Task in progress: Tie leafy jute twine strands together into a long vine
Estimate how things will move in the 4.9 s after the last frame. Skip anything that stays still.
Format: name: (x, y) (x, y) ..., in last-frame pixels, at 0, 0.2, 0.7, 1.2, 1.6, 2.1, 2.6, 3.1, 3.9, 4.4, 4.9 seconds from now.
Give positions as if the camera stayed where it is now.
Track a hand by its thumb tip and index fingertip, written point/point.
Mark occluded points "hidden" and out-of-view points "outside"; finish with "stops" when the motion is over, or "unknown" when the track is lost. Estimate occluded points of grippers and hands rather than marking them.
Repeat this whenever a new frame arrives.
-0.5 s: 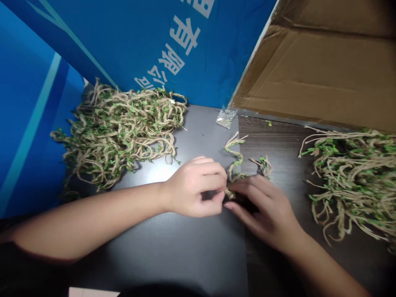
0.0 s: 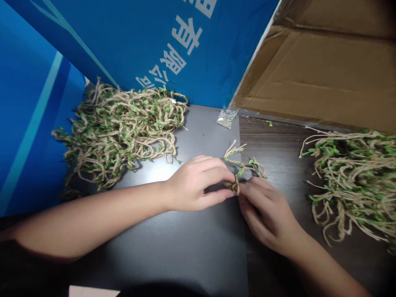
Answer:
leafy jute twine strand: (238, 173) (240, 170) (247, 191) (245, 196) (232, 155) (212, 144) (226, 170) (222, 169) (210, 145) (248, 153) (227, 166)
left hand: (235, 194)/(234, 185) (235, 195)/(242, 182) (233, 207)/(220, 205) (240, 203)/(245, 186) (212, 144)/(197, 164) (172, 112)/(165, 113) (228, 179)/(227, 172) (223, 174)/(223, 172) (197, 137)/(197, 133) (225, 174)/(225, 166) (222, 167)/(222, 164)
right hand: (242, 201)/(226, 189) (243, 202)/(227, 192) (269, 191)/(258, 193) (254, 199)/(246, 194) (268, 182)/(260, 180) (243, 159)/(241, 163) (233, 171)/(230, 173) (226, 175)/(223, 175) (162, 224)/(141, 204) (243, 178)/(245, 152) (226, 173)/(221, 158)

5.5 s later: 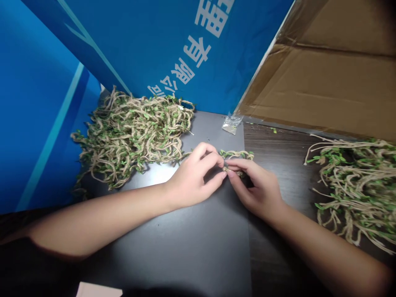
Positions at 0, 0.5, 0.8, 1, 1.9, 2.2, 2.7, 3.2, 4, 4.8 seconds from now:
leafy jute twine strand: (229, 159) (229, 162) (228, 162) (228, 163) (226, 168) (226, 167) (227, 170) stops
left hand: (223, 173)/(223, 169) (222, 172)/(223, 173) (222, 172)/(222, 174) (221, 172)/(221, 174) (220, 172)/(220, 176) (220, 173)/(219, 176) (221, 175)/(220, 178) (221, 178)/(219, 185) (219, 174)/(219, 180) (219, 175)/(220, 180)
right hand: (230, 175)/(225, 165) (230, 177)/(225, 175) (230, 178)/(229, 179) (229, 178)/(228, 181) (229, 175)/(229, 173) (227, 177)/(227, 178) (230, 178)/(232, 182) (229, 184)/(229, 186) (229, 178)/(227, 178) (234, 177)/(230, 179)

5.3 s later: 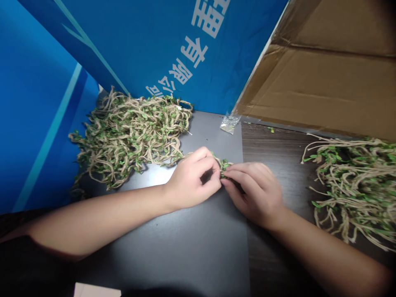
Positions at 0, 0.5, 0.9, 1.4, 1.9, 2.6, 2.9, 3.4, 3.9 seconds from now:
left hand: (216, 173)/(217, 178) (219, 175)/(217, 180) (217, 173)/(218, 176) (220, 174)/(221, 172) (217, 173)/(216, 173) (216, 171)/(215, 172) (215, 171)/(214, 173) (226, 175)/(219, 174) (221, 163)/(216, 168)
right hand: (226, 181)/(226, 177) (225, 180)/(227, 182) (230, 173)/(228, 177) (225, 178)/(227, 175) (231, 174)/(229, 174) (231, 173)/(230, 173) (229, 179)/(228, 180) (227, 178)/(224, 177) (238, 169)/(235, 171)

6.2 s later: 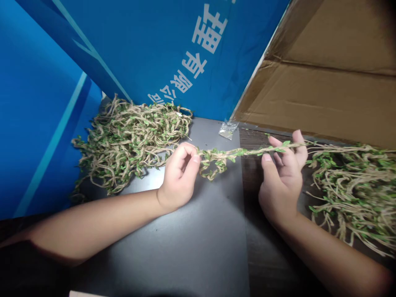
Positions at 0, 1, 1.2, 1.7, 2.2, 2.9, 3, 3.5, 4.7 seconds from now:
leafy jute twine strand: (229, 155) (263, 148) (234, 174) (227, 171) (231, 179) (239, 176) (240, 173) stops
left hand: (197, 155)/(196, 165) (202, 166)/(199, 176) (212, 169)/(210, 171) (217, 174)/(216, 173) (218, 177)/(221, 174) (226, 186)/(224, 185) (223, 181)/(221, 181) (223, 184)/(220, 184) (219, 199)/(228, 190)
right hand: (267, 159)/(269, 139) (311, 146)/(320, 143) (259, 182)/(256, 175) (223, 198)/(221, 183) (234, 202)/(229, 182) (259, 197)/(249, 191) (249, 200)/(244, 193) (263, 182)/(268, 175) (244, 194)/(242, 192)

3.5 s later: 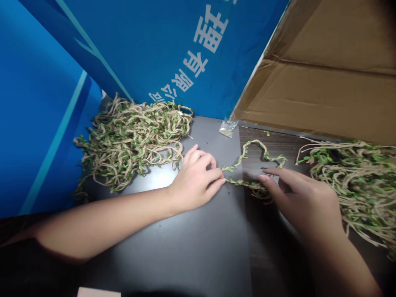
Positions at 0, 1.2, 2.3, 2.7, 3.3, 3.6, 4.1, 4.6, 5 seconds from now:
left hand: (224, 180)/(221, 181) (221, 194)/(229, 186) (226, 196)/(224, 197) (225, 196)/(221, 197) (223, 194)/(221, 198) (222, 193)/(221, 197) stops
right hand: (263, 177)/(268, 171) (244, 189)/(243, 188) (235, 201)/(232, 200) (232, 202)/(232, 202) (234, 199)/(236, 202) (231, 196)/(232, 198) (234, 194)/(235, 199) (232, 195)/(233, 195) (233, 194)/(234, 198)

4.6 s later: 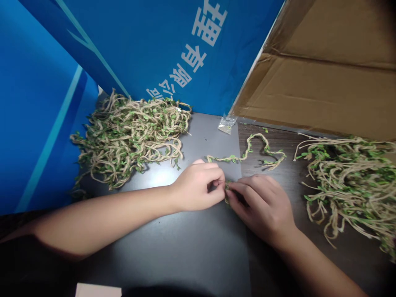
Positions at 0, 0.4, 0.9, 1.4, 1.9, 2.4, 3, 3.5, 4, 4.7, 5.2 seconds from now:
leafy jute twine strand: (236, 162) (236, 162) (237, 163) (235, 167) (236, 168) (238, 167) (245, 167) (242, 175) (244, 165) (247, 175) (249, 176)
right hand: (231, 191)/(232, 191) (232, 190)/(233, 194) (233, 191)/(230, 184) (238, 188)/(238, 188) (238, 187)/(239, 188) (234, 188)/(234, 186) (234, 190)/(230, 179) (252, 175)/(254, 176) (236, 189)/(226, 181) (268, 172)/(268, 168) (282, 175)/(283, 184)

